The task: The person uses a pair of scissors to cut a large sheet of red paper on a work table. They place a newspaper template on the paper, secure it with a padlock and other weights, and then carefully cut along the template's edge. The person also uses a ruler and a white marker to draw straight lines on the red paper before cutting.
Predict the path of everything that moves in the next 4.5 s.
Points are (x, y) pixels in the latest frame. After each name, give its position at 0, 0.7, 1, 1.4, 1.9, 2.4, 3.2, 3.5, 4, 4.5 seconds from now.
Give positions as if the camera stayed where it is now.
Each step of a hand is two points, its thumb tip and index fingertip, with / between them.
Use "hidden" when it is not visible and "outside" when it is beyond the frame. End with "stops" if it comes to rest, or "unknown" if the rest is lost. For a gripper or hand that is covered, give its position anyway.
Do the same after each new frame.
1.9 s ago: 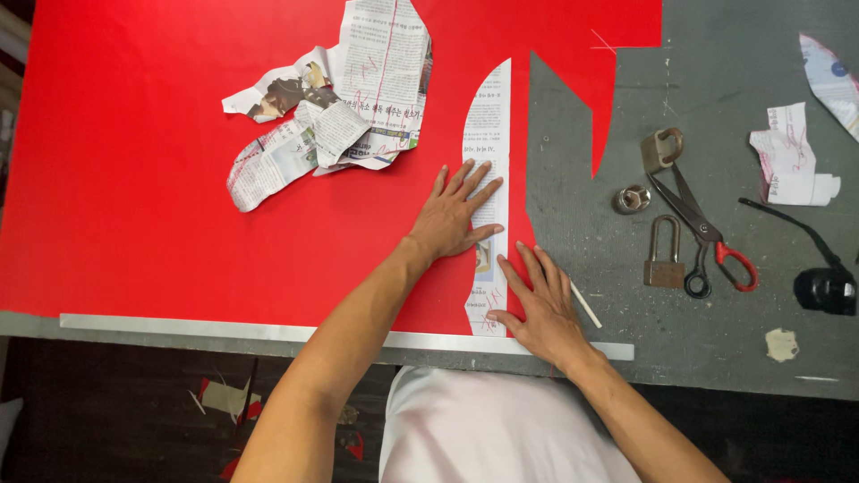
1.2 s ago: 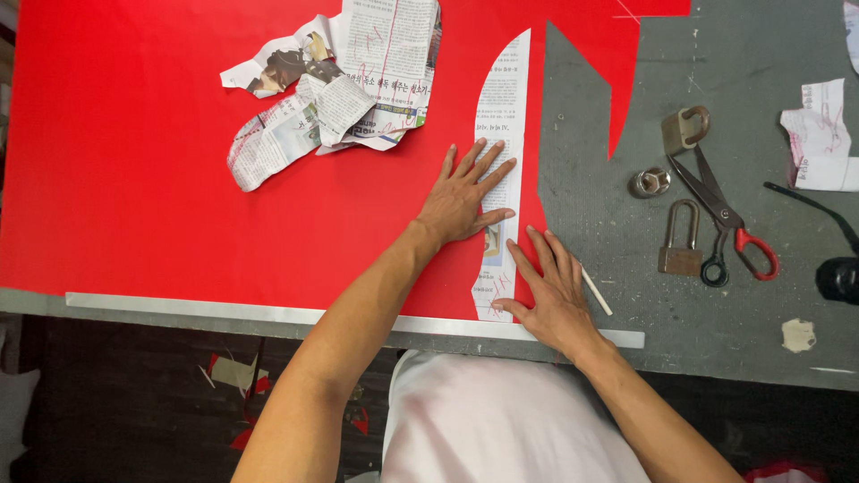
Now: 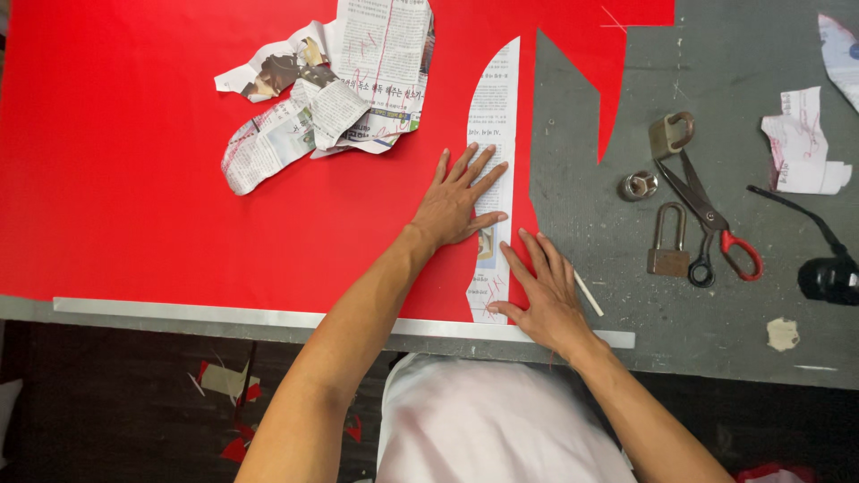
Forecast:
long curved newspaper template: (495, 182) (495, 184) (498, 182) (494, 185) (500, 185) (499, 184) (513, 200) (509, 204) (498, 195) (499, 190)
round metal socket weight: (638, 185) (638, 185) (638, 185) (638, 185) (636, 195) (483, 282) (496, 257) stops
long-shackle padlock: (668, 251) (668, 251) (668, 251) (668, 251) (668, 251) (668, 251) (692, 268) (608, 243) (500, 231) (495, 187)
left hand: (506, 221)/(506, 163) (506, 221)/(507, 163) (499, 254)/(506, 196) (481, 318)/(494, 237) (479, 321)/(495, 239) (473, 321)/(493, 237) (509, 206)/(512, 171) (500, 178)/(512, 142) (501, 173)/(507, 127) (485, 161)/(503, 121)
right hand: (489, 313)/(505, 247) (488, 314)/(505, 247) (489, 314)/(507, 248) (498, 307)/(511, 244) (617, 203)/(642, 170) (483, 303)/(484, 262) (667, 277)/(707, 264) (587, 266)/(607, 236) (503, 247)/(497, 206) (507, 202)/(510, 150)

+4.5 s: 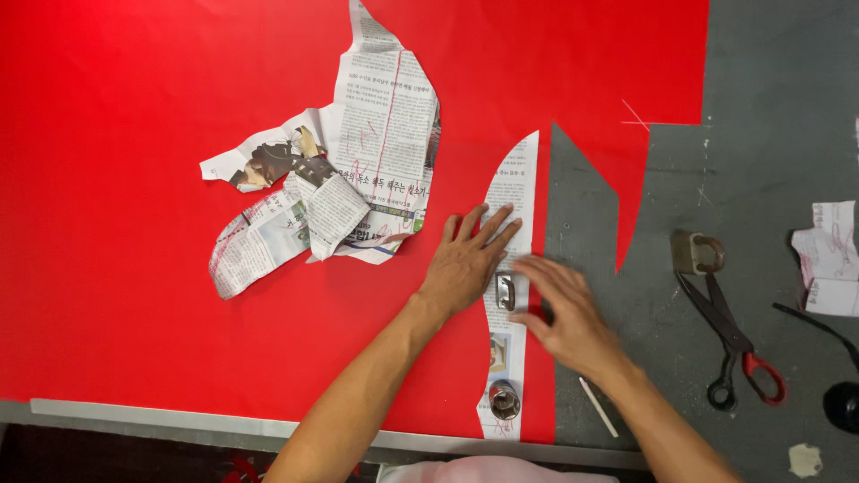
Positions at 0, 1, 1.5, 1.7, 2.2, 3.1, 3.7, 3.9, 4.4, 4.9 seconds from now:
brass padlock with thick shackle: (697, 252) (531, 174) (545, 138) stops
white marker pencil: (599, 407) (599, 407) (599, 407) (595, 393) (631, 458) hidden hidden hidden hidden hidden
long metal ruler: (362, 437) (362, 437) (362, 437) (355, 443) (368, 455) (493, 312) (567, 228) (565, 237) stops
left hand: (497, 259)/(516, 221) (504, 236)/(505, 208) (446, 378)/(449, 362) (457, 452)/(456, 431) (459, 470)/(457, 454) (462, 191)/(470, 169) (541, 99)/(574, 32) (546, 106)/(580, 53) (546, 116)/(578, 67) (548, 116)/(581, 68)
right hand: (520, 315)/(524, 265) (514, 197)/(542, 153) (586, 377)/(598, 347) (590, 400)/(593, 372) (549, 482)/(556, 452) unknown

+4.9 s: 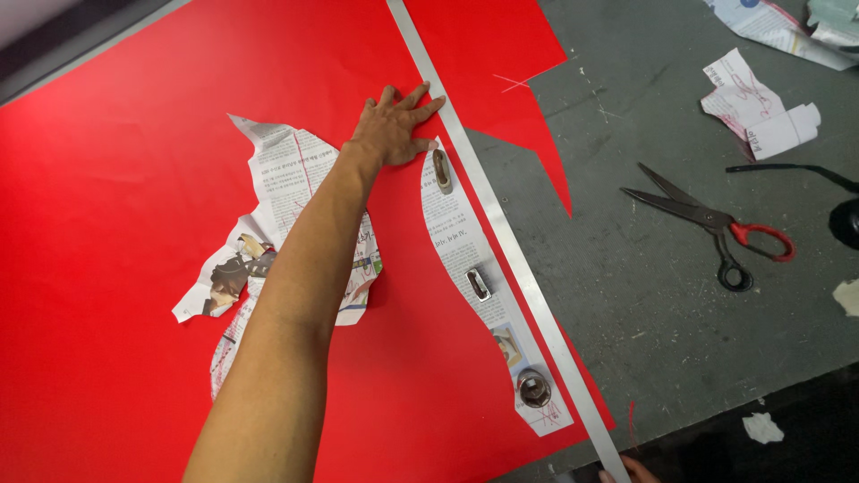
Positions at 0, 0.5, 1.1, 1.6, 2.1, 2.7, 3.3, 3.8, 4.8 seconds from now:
left hand: (437, 149)/(443, 98) (438, 150)/(444, 98) (442, 152)/(446, 100) (442, 154)/(447, 100) (443, 154)/(448, 100) (443, 158)/(450, 104) (444, 159)/(450, 106) (442, 158)/(449, 105) (454, 101)/(445, 92)
right hand: (597, 468)/(612, 447) (603, 468)/(619, 441) (607, 478)/(616, 449) (607, 481)/(616, 447) (611, 482)/(620, 448) outside/(624, 461) outside/(624, 461) outside/(675, 458) (553, 263)/(551, 226)

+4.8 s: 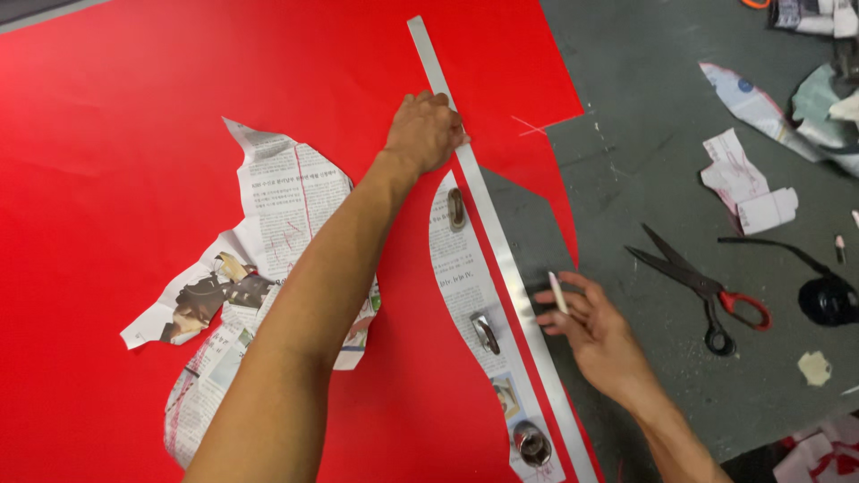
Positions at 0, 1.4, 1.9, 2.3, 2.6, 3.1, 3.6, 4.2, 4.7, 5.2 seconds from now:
white marker pencil: (558, 294) (467, 149) (565, 336) outside (702, 407) (553, 339) stops
long metal ruler: (507, 268) (506, 250) (511, 268) (528, 287) (575, 257) (601, 309) stops
scissors with red and black handles: (705, 287) (705, 287) (705, 287) (705, 287) (705, 287) (710, 306) (723, 358) outside outside outside
left hand: (466, 141)/(457, 131) (475, 149)/(473, 103) (470, 147)/(465, 118) unknown
right hand: (561, 314)/(558, 276) (463, 155)/(469, 152) (585, 394)/(591, 372) outside (642, 429)/(663, 402) (702, 339)/(711, 320) (732, 395)/(739, 340) outside outside outside

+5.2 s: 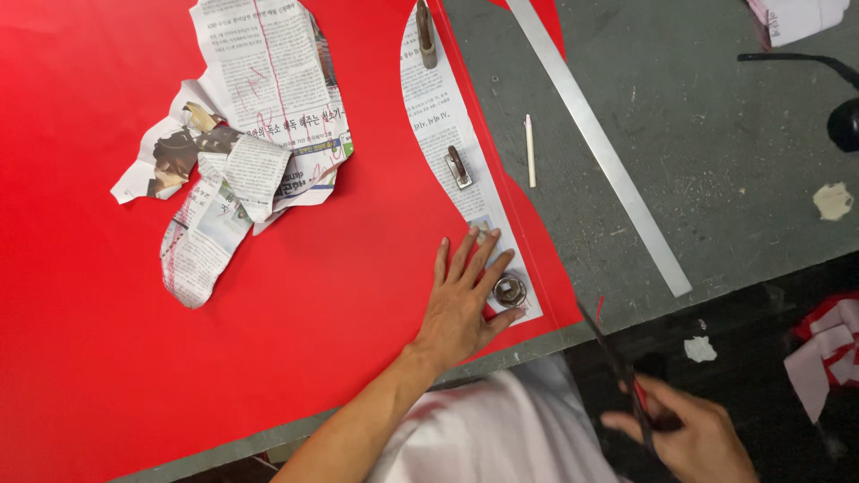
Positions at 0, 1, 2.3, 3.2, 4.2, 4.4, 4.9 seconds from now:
scissors with red and black handles: (623, 376) (507, 279) (581, 397) (576, 385) (560, 335) (554, 325) (547, 303)
left hand: (521, 318)/(509, 254) (518, 324)/(504, 251) (516, 322)/(521, 274) (516, 323)/(515, 279) stops
right hand: (611, 424)/(629, 382) (519, 312)/(537, 261) (583, 462)/(587, 430) (567, 444)/(575, 418) (546, 397)/(563, 383) (541, 383)/(557, 365) (533, 359)/(544, 344)

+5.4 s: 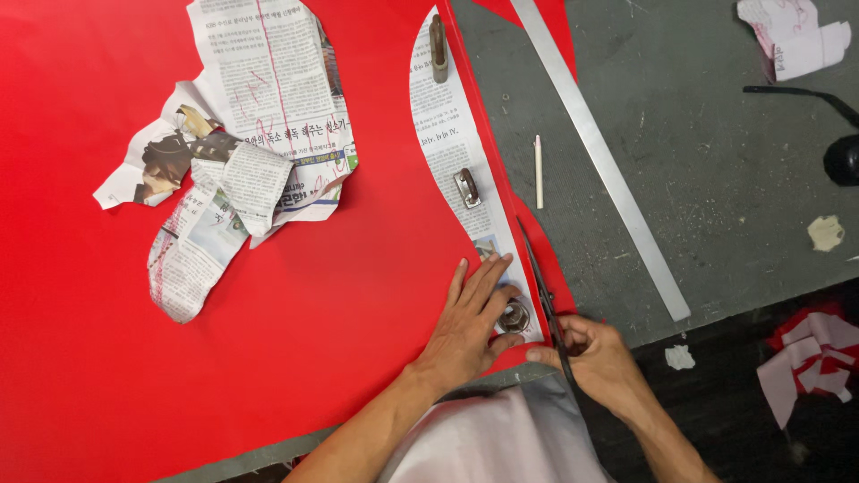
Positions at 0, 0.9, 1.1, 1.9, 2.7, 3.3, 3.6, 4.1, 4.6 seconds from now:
scissors with red and black handles: (545, 298) (529, 255) (528, 253) (514, 207) (501, 176) (494, 154) (487, 138) (483, 122) (473, 102)
left hand: (519, 342)/(519, 294) (516, 339)/(514, 291) (516, 340)/(514, 291) (513, 335)/(508, 289) (508, 331)/(505, 285) (505, 328)/(504, 282) stops
right hand: (529, 354)/(539, 341) (516, 313)/(527, 303) (515, 308)/(523, 296) (501, 263)/(510, 250) (487, 231)/(501, 225) (477, 202)/(491, 202) (473, 189)/(486, 189) (467, 170)/(481, 171) (460, 154)/(472, 157)

